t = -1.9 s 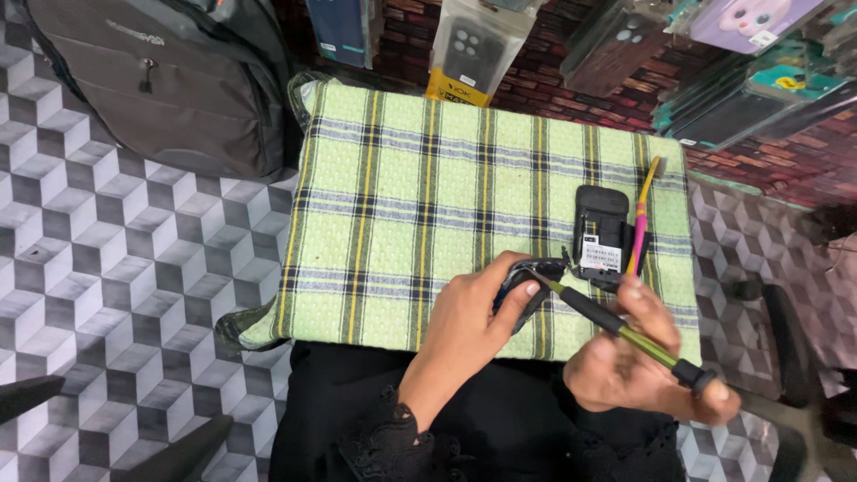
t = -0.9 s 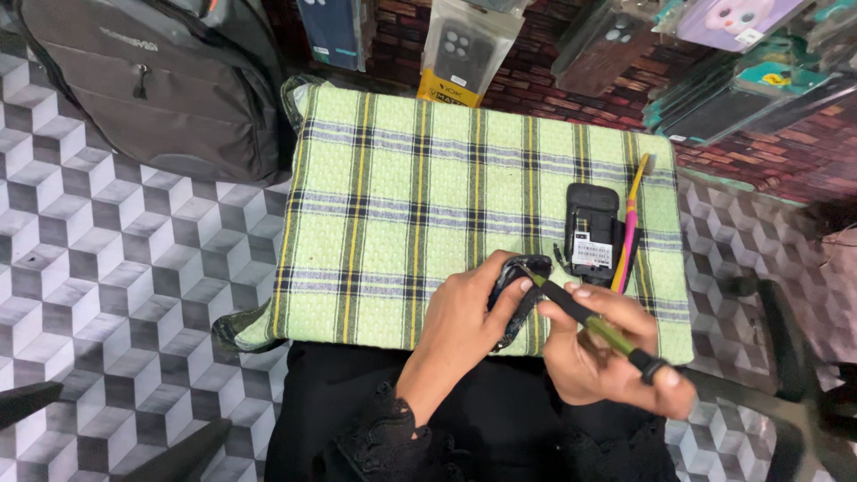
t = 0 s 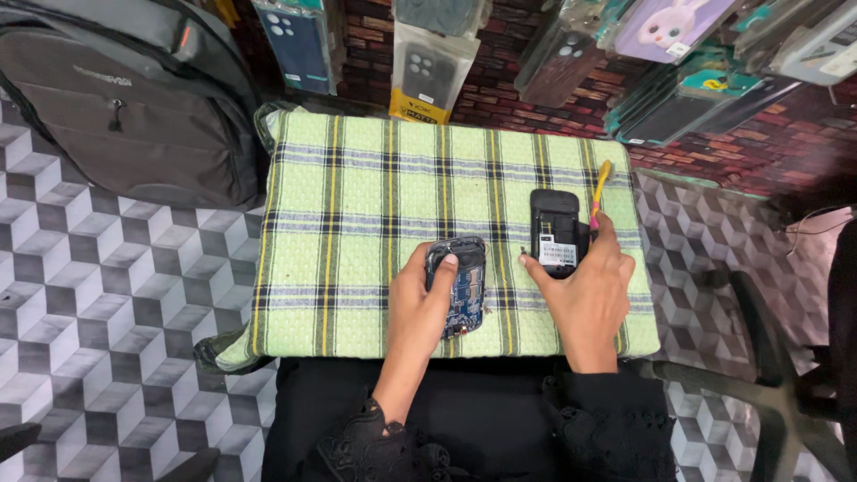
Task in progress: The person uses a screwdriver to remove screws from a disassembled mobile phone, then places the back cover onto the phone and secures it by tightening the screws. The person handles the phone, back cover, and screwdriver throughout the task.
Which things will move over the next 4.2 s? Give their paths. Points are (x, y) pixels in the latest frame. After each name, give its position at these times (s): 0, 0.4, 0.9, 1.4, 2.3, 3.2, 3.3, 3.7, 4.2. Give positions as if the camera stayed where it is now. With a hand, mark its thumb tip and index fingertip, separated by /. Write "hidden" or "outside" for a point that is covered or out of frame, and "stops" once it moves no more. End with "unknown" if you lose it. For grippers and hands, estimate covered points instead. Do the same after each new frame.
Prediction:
black mobile phone body with blue circuit board: (461, 287) (458, 288) (432, 299) (451, 286) (448, 284) (481, 318) (484, 318) (484, 313) (433, 285)
black phone back cover with white label: (554, 234) (561, 233) (460, 284) (453, 283) (450, 281) (482, 318) (484, 317) (485, 312) (432, 283)
green and black screwdriver: (593, 236) (602, 240) hidden hidden (496, 300) (541, 284) (546, 286) (542, 284) (494, 315)
left hand: (452, 256)/(452, 253) (446, 256)/(451, 253) (396, 242)/(435, 245) (423, 248)/(439, 248) (424, 250)/(437, 248) (477, 270)/(476, 280) (482, 274)/(479, 281) (481, 270)/(472, 275) (380, 239)/(419, 242)
right hand: (521, 263)/(601, 214) (537, 259)/(610, 215) (454, 329)/(499, 276) (436, 331)/(467, 279) (437, 331)/(466, 277) (513, 284)/(538, 242) (515, 286)/(545, 245) (514, 278)/(544, 244) (472, 331)/(468, 291)

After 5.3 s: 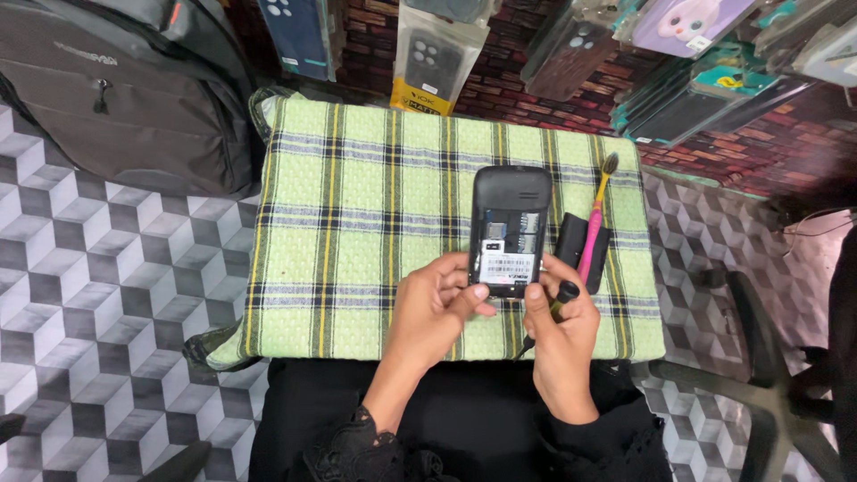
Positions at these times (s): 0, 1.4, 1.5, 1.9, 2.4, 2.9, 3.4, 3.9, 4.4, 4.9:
black mobile phone body with blue circuit board: (509, 233) (435, 218) (430, 222) (403, 221) (423, 227) (426, 229) (426, 231) (441, 231) (468, 243) (464, 242)
black phone back cover with white label: (509, 232) (435, 217) (430, 221) (403, 219) (423, 226) (426, 228) (426, 229) (441, 230) (468, 241) (464, 241)
green and black screwdriver: (550, 315) (568, 293) (556, 294) (560, 282) (552, 261) (546, 268) (544, 269) (592, 269) (561, 299) (559, 306)
left hand: (483, 290)/(488, 263) (449, 262)/(443, 225) (435, 252)/(438, 222) (397, 236)/(411, 215) (419, 246)/(430, 223) (413, 243)/(430, 219) (413, 243)/(429, 221) (437, 247)/(448, 235) (456, 254)/(475, 244) (455, 254)/(472, 243)
right hand: (532, 286)/(538, 257) (554, 298)/(607, 273) (539, 301)/(586, 273) (542, 293)/(597, 251) (532, 268)/(593, 246) (527, 275)/(583, 255) (525, 276)/(578, 258) (573, 267)/(664, 262) (536, 294)/(629, 297) (532, 301)/(622, 306)

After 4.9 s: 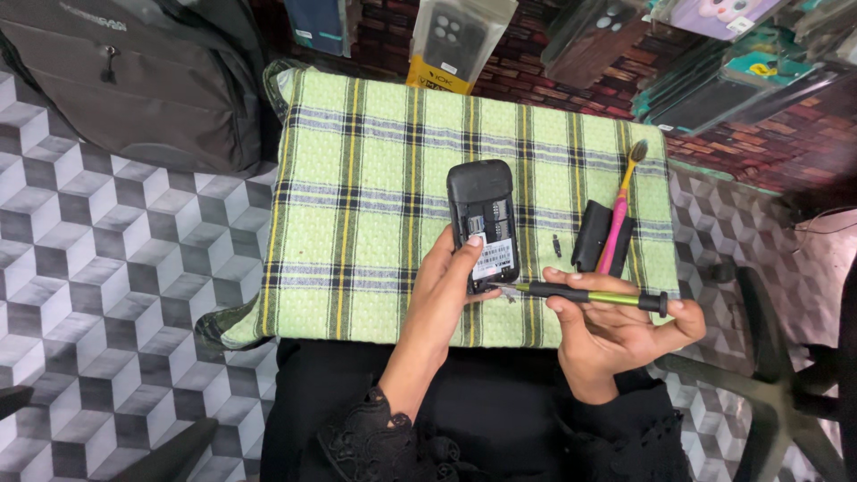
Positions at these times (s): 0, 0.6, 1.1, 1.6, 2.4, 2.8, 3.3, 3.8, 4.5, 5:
black mobile phone body with blue circuit board: (485, 226) (466, 246) (457, 240) (457, 240) (460, 245) (458, 254) (462, 263) stops
black phone back cover with white label: (485, 225) (467, 244) (457, 238) (457, 238) (460, 244) (458, 253) (462, 262) stops
green and black screwdriver: (583, 295) (613, 263) (595, 264) (587, 269) (579, 272) (553, 277) (504, 305) (490, 306) (481, 311) (484, 303)
left hand: (475, 238)/(492, 227) (463, 260)/(438, 218) (501, 273)/(494, 242) (491, 269)/(493, 259) (461, 260)/(463, 237) (440, 273)/(433, 244) (433, 257)/(432, 245) (431, 255)/(429, 240) stops
right hand: (553, 289)/(651, 296) (588, 257)/(684, 267) (574, 261)/(670, 260) (559, 266)/(654, 263) (549, 273)/(644, 268) (535, 282)/(622, 260) (489, 312)/(538, 292) (480, 313)/(520, 292) (457, 319)/(497, 292) (467, 328)/(512, 300)

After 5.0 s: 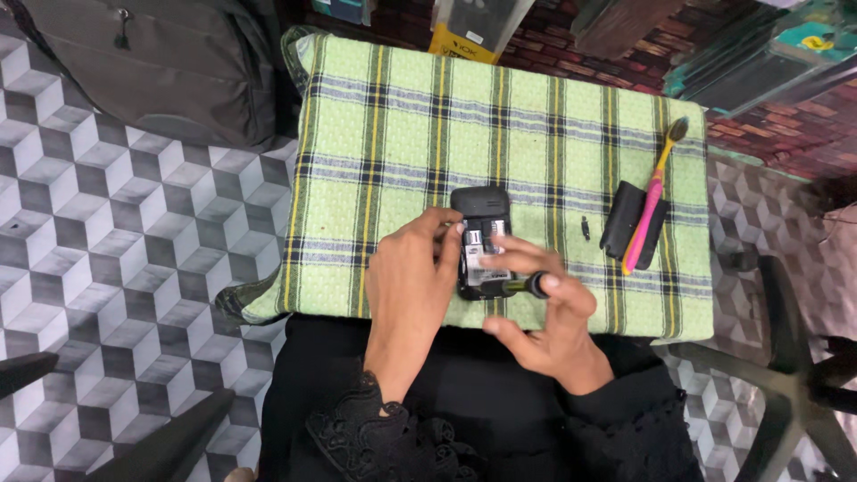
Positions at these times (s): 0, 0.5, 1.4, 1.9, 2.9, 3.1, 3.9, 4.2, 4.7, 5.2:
black mobile phone body with blue circuit board: (482, 242) (480, 244) (490, 246) (497, 245) (510, 236) stops
black phone back cover with white label: (482, 241) (479, 244) (497, 246) (508, 247) (553, 236) stops
green and black screwdriver: (509, 285) (515, 283) (525, 290) (513, 287) (512, 281) (512, 284) (639, 245) (606, 250) (597, 250) (634, 259)
left hand: (456, 227)/(456, 219) (460, 225)/(460, 219) (479, 220)/(476, 228) (477, 210)/(470, 201) (417, 204)/(420, 188) (414, 203)/(420, 190) (418, 205)/(429, 191) (422, 204)/(436, 192) (430, 205)/(443, 194) (523, 242)/(531, 234)
right hand: (489, 311)/(541, 284) (483, 305)/(559, 265) (504, 301)/(571, 285) (500, 299)/(553, 280) (499, 292)/(554, 270) (493, 302)/(554, 282) (594, 250)/(692, 234) (569, 254)/(644, 242) (562, 254)/(633, 240) (584, 257)/(701, 257)

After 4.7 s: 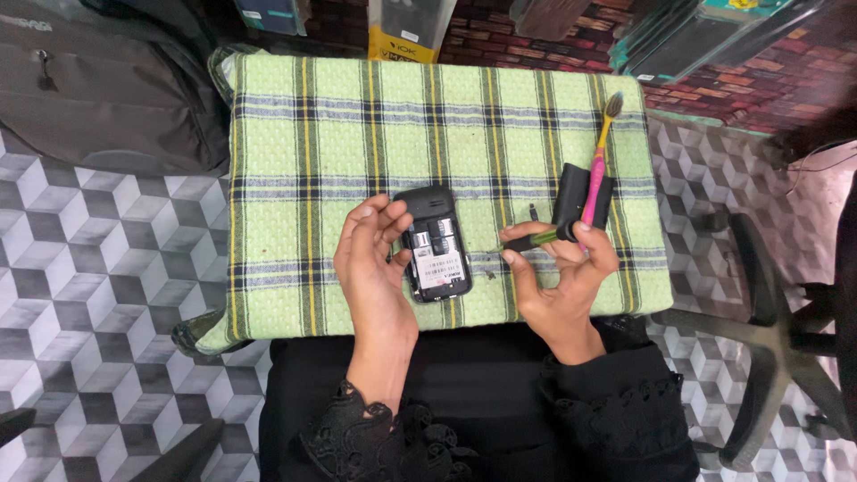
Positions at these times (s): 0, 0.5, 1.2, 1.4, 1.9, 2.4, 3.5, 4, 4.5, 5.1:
green and black screwdriver: (538, 238) (571, 244) (577, 248) (578, 249) (586, 253) (591, 259) (484, 288) (457, 295) (451, 297) (436, 315)
left hand: (370, 213)/(384, 200) (467, 239)/(474, 230) (485, 249)/(484, 247) (483, 251)/(483, 248) (480, 253)/(485, 253) (482, 252)/(486, 257) (337, 212)/(363, 203) (315, 217)/(343, 202) (313, 220)/(346, 202) (308, 220)/(346, 202)
right hand: (509, 246)/(566, 225) (528, 247)/(628, 235) (532, 249)/(640, 235) (532, 250)/(644, 239) (537, 254)/(661, 247) (542, 254)/(667, 253) (459, 303)/(519, 277) (441, 306)/(484, 285) (437, 309)/(470, 288) (408, 325)/(442, 311)

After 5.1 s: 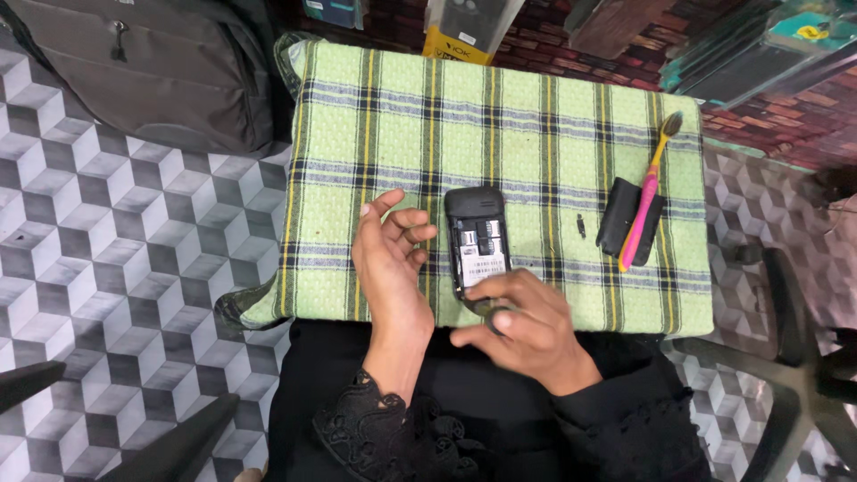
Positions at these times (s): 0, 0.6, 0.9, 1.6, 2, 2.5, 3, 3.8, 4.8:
green and black screwdriver: (487, 312) (509, 303) (494, 314) (515, 304) (512, 317) (514, 321) (525, 302) (712, 215) (675, 196)
left hand: (367, 208)/(402, 195) (368, 210)/(405, 196) (366, 211)/(405, 199) (374, 231)/(409, 218) (383, 244)/(415, 233) (384, 258)/(414, 245) (461, 210)/(473, 209) (550, 260)/(557, 254) (563, 219)/(560, 184)
right hand: (454, 320)/(498, 309) (472, 321)/(525, 286) (457, 319)/(513, 304) (479, 322)/(536, 286) (496, 334)/(536, 305) (489, 328)/(536, 299) (516, 316)/(551, 287) (726, 213)/(797, 210) (676, 198)/(760, 176)

